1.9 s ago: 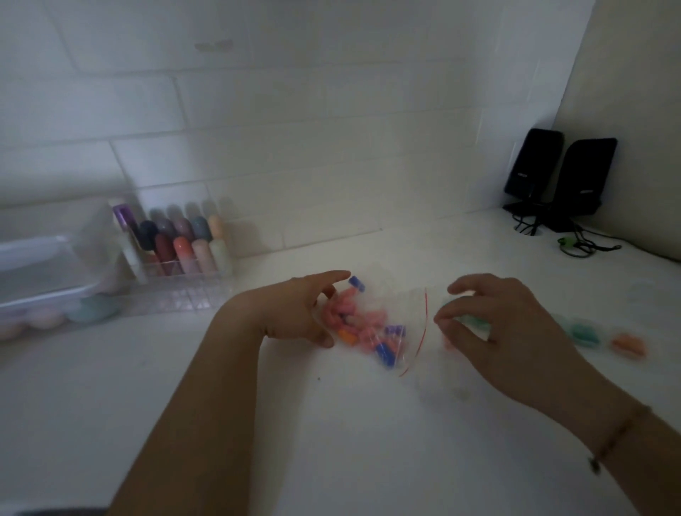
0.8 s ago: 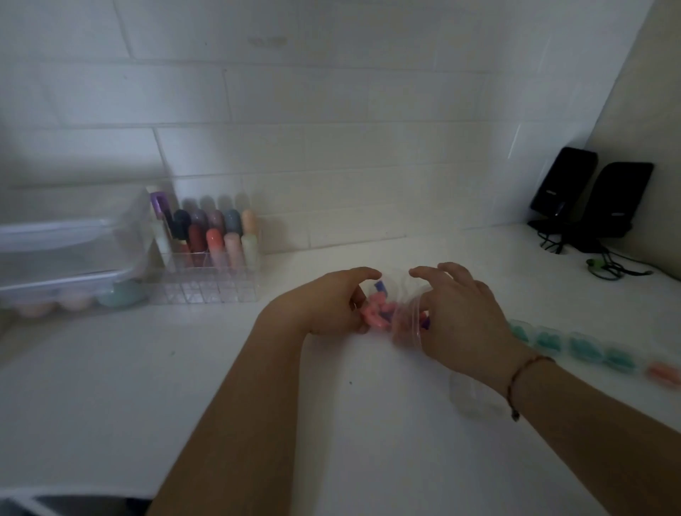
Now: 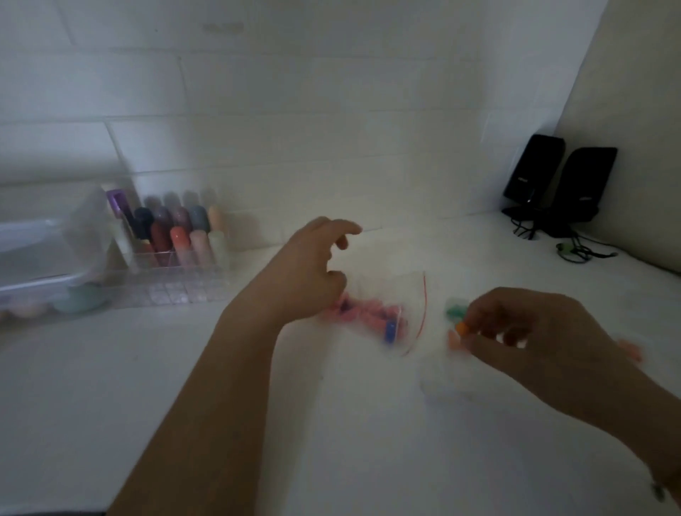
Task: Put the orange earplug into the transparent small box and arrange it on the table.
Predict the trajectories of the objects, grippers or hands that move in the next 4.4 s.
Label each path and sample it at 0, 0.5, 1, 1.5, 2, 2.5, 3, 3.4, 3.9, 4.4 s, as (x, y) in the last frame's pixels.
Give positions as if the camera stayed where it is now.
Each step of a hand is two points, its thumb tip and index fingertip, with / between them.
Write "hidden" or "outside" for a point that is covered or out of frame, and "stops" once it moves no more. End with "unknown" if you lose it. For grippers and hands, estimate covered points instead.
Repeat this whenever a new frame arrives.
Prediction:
clear zip bag of earplugs: (378, 314) (378, 314) (378, 314) (378, 314) (378, 314) (378, 314) (371, 300) (375, 283) (380, 286) (379, 287)
orange earplug: (462, 329) (446, 389) (449, 401) (445, 404) stops
left hand: (337, 276)/(359, 229) (386, 277)/(388, 245) (431, 412)/(470, 366) (441, 403)/(460, 364) (435, 402)/(466, 359) (352, 234)/(356, 231) (341, 270)/(328, 292) (331, 289)/(327, 287) (325, 303)/(333, 296) (326, 294)/(341, 292)
right hand: (460, 345)/(468, 338) (448, 405)/(443, 389) (456, 421)/(444, 399) (446, 429)/(466, 412) (451, 432)/(463, 397) (488, 337)/(500, 347) (386, 304)/(396, 307) (417, 307)/(420, 305) (424, 302)/(410, 306) (387, 288)/(386, 263)

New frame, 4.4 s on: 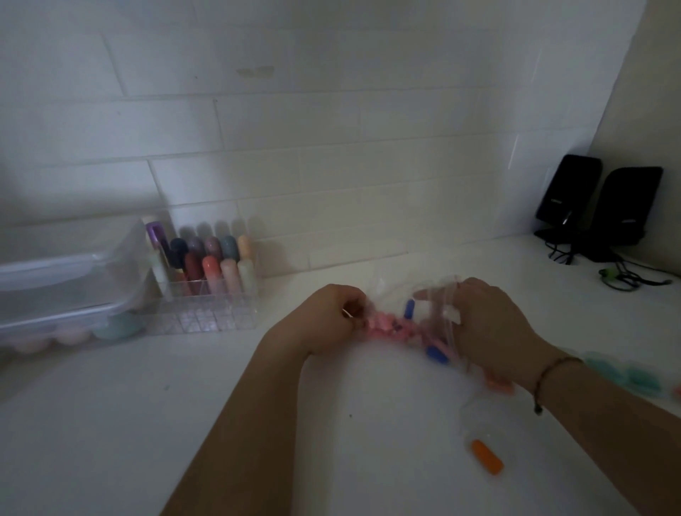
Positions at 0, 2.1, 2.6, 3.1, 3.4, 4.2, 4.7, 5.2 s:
orange earplug: hidden hidden (442, 315) (554, 398) (525, 427) (498, 451) (506, 453) (496, 453)
left hand: (353, 324)/(368, 323) (370, 315)/(377, 311) (347, 310)/(353, 300) (497, 404)/(467, 388) (483, 427)/(452, 411) (478, 471)/(461, 426) (482, 473)/(478, 431) (475, 471)/(478, 422)

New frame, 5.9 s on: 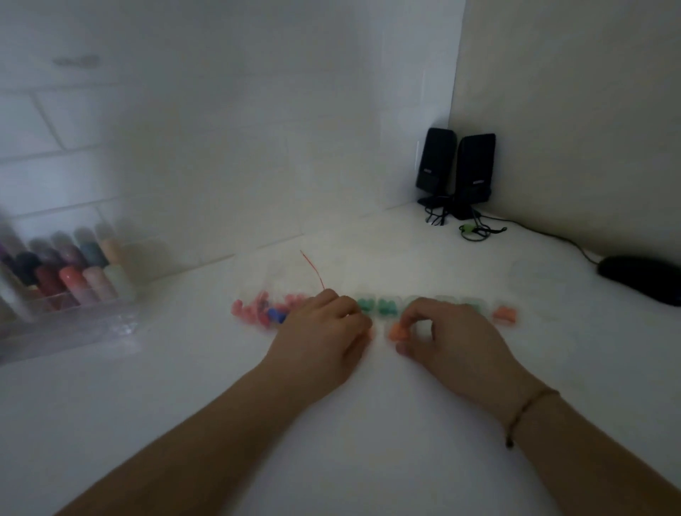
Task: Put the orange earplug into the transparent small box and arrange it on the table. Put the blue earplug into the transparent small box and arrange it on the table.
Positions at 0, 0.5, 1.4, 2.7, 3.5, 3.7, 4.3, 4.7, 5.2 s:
clear zip bag of earplugs: (277, 297) (277, 297) (277, 297) (277, 297) (289, 323) (284, 332) (290, 337) (277, 345) (280, 336)
small transparent box: hidden hidden (577, 367) (318, 293) (236, 258) (241, 257) (232, 261) (224, 255) (227, 260)
left hand: (364, 333)/(362, 331) (379, 334)/(374, 319) (594, 382)/(586, 313) (337, 314)/(330, 295) (232, 243)/(256, 252) (236, 242)/(259, 253) (241, 255)/(249, 254) (211, 237)/(240, 247) (216, 242)/(242, 253)
right hand: (395, 345)/(403, 333) (397, 317)/(403, 300) (596, 398)/(591, 371) (323, 287)/(332, 296) (289, 394)/(290, 372) (282, 420)/(273, 398) (287, 367)/(288, 364) (275, 388)/(286, 384) (273, 365)/(293, 376)

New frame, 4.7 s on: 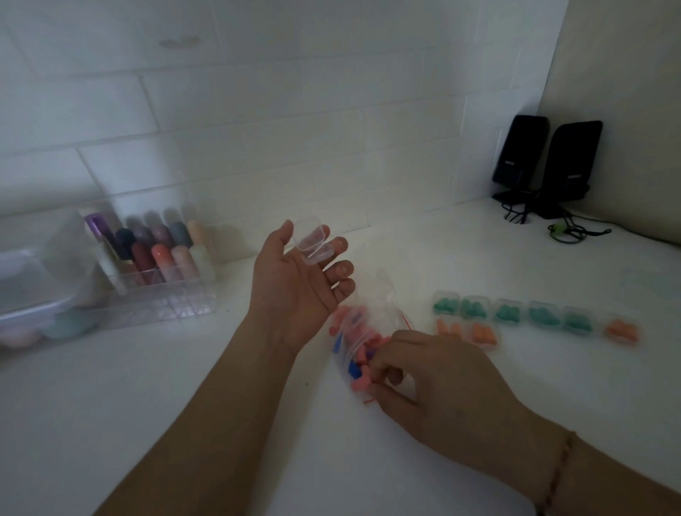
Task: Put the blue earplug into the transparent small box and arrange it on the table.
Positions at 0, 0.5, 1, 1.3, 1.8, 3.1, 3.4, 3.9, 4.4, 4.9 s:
clear zip bag of earplugs: (367, 340) (369, 331) (362, 330) (372, 336) (396, 365) (375, 332) (383, 326) (385, 322) (394, 317) (363, 308)
small transparent box: (314, 241) (316, 247) (318, 246) (328, 245) (400, 274) (326, 251) (332, 251) (338, 255) (350, 265) (383, 267)
blue earplug: hidden hidden (367, 367) (377, 354) (401, 279) (324, 264) (329, 264) (337, 268) (348, 276) (375, 272)
left hand: (303, 222)/(331, 234) (305, 228)/(330, 240) (307, 226)/(333, 239) (318, 223)/(341, 240) (392, 248)/(430, 263) (314, 234)/(339, 239) (322, 234)/(347, 240) (328, 237)/(353, 244) (335, 237)/(364, 254) (378, 266)/(398, 244)
right hand: (368, 386)/(378, 383) (363, 361)/(382, 374) (361, 372)/(367, 377) (381, 355)/(365, 356) (416, 281)/(407, 280) (357, 360)/(388, 373) (368, 359)/(396, 373) (380, 355)/(402, 372) (373, 351)/(395, 362) (462, 282)/(459, 284)

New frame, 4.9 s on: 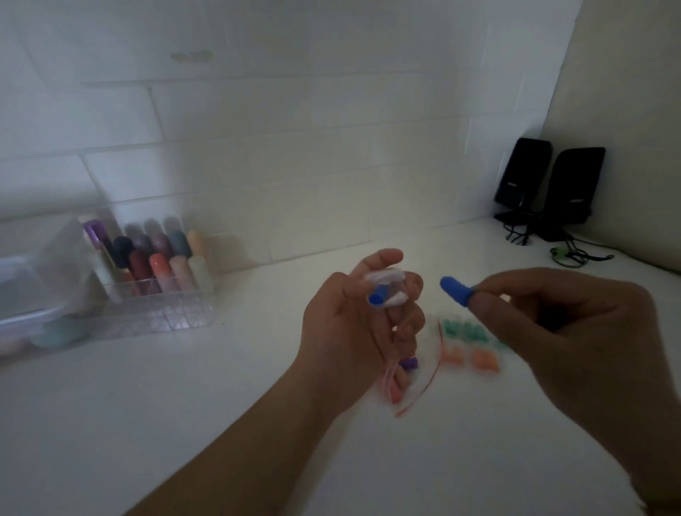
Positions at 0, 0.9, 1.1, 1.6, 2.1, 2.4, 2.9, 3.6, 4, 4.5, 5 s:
small transparent box: (387, 289) (423, 307) (423, 312) (450, 326) (531, 366) (528, 371) (521, 369) stops
blue earplug: (379, 296) (415, 323) (415, 330) (435, 329) (521, 368) (519, 370) (513, 368) stops
blue earplug: (458, 290) (429, 319) (430, 324) (456, 326) (541, 368) (532, 373) stops
small transparent box: hidden hidden hidden hidden hidden hidden hidden outside (475, 282) (477, 302) (481, 311)
left hand: (382, 289)/(402, 266) (408, 277)/(452, 291) (401, 275)/(453, 292) (453, 330)/(424, 236) (487, 364)/(492, 354) (520, 427)/(502, 419) outside outside (446, 260)/(525, 285) (470, 299)/(492, 307) (488, 307)/(491, 299)
right hand: (472, 314)/(467, 315) (418, 334)/(439, 339) (435, 339)/(438, 336) (456, 290)/(446, 312) (530, 360)/(536, 349) (523, 360)/(542, 370) outside outside (484, 288)/(485, 259) (485, 323)/(501, 276) (506, 319)/(505, 320)

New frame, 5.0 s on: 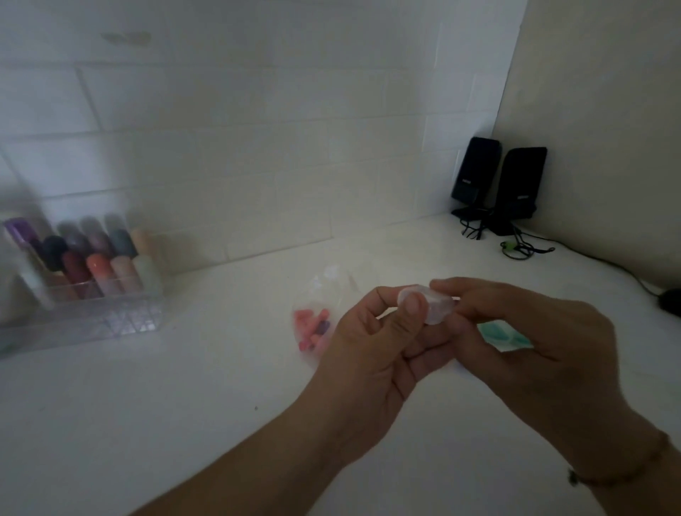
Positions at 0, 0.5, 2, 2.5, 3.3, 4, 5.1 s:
clear zip bag of earplugs: (322, 316) (322, 316) (322, 316) (343, 350) (331, 335) (347, 383) (347, 383)
small transparent box: (426, 304) (361, 270) (308, 263) (289, 280) (293, 280) (370, 294) (408, 316)
pale pink earplug: hidden hidden (308, 279) (292, 288) (295, 288) (368, 306) (402, 320)
pale pink earplug: hidden hidden hidden hidden (332, 353) (377, 294) (416, 318)
left hand: (427, 300)/(437, 292) (361, 262)/(389, 258) (289, 237)/(342, 264) (264, 249)/(305, 267) (269, 248)/(311, 267) (356, 251)/(413, 282) (418, 320)/(418, 262)
right hand: (448, 311)/(449, 312) (449, 301)/(437, 301) (296, 264)/(313, 265) (326, 340)/(336, 345) (313, 340)/(316, 349) (366, 293)/(382, 301) (418, 290)/(416, 312)

